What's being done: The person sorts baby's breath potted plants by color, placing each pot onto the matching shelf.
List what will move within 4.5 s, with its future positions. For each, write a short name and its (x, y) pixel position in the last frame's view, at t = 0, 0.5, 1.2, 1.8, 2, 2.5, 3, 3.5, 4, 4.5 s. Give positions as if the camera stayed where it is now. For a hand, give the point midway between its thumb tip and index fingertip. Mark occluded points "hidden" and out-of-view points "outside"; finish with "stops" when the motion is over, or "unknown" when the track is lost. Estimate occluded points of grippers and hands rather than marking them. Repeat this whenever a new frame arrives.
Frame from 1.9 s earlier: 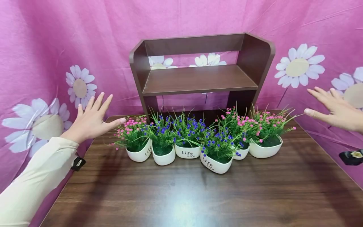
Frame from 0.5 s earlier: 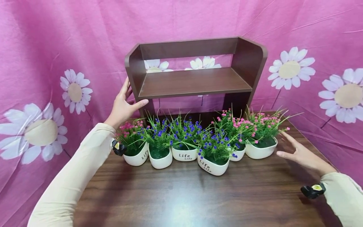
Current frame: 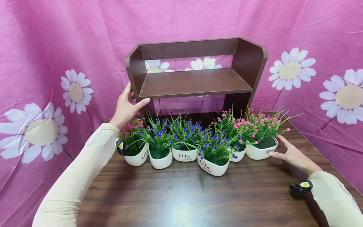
pink flower plant in white pot: (263, 137) (263, 137) (266, 137) (278, 126) (280, 119) (280, 105) (264, 89) (230, 71) (196, 60) (177, 57)
right hand: (279, 143) (276, 143) (277, 147) (287, 137) (289, 133) (289, 118) (274, 104) (237, 84) (205, 70) (184, 65)

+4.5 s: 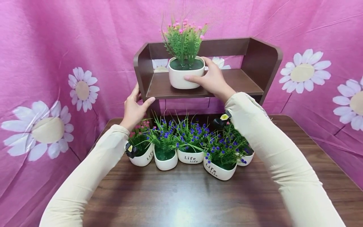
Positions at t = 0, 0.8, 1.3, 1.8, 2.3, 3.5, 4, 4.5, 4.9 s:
pink flower plant in white pot: (186, 57) (172, 60) stops
right hand: (194, 65) (180, 67) (179, 68) (179, 71) (190, 73) (243, 95) (273, 116) (287, 131) (290, 142)

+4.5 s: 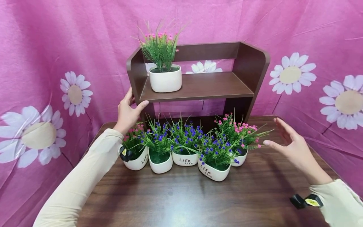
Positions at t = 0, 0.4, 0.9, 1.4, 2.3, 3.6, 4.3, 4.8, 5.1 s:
pink flower plant in white pot: (238, 141) (238, 141) (238, 141) (238, 141) (237, 141) (257, 137) (276, 110) (271, 80) (256, 65)
right hand: (277, 130) (280, 141) (269, 149) (252, 153) (245, 154) (269, 149) (286, 127) (281, 101) (264, 86)

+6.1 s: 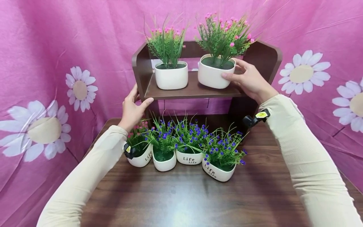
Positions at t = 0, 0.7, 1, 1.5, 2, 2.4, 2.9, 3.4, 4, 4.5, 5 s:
pink flower plant in white pot: (220, 55) (209, 58) stops
right hand: (228, 67) (223, 65) (222, 65) (219, 65) (219, 66) (220, 67) (230, 71) (251, 93) (257, 138) (242, 163) (232, 167)

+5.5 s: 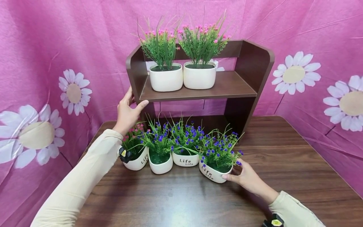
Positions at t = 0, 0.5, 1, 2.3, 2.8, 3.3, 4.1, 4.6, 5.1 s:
blue flower plant in white pot: (218, 158) (228, 152) (234, 132) (225, 121) (222, 120) stops
right hand: (229, 168) (239, 161) (243, 142) (232, 130) (228, 128) (227, 127) (228, 128) (230, 129) (227, 138)

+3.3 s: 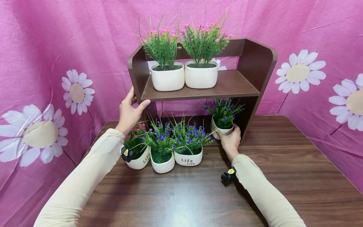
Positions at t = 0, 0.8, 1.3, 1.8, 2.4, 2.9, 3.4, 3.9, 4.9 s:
blue flower plant in white pot: (188, 144) (188, 144) (188, 144) (188, 144) (188, 144) (188, 144) (189, 144) (189, 145) (207, 142)
right hand: (230, 127) (230, 127) (232, 128) (229, 138) (210, 153) (203, 152) (200, 152) (199, 153) (215, 150)

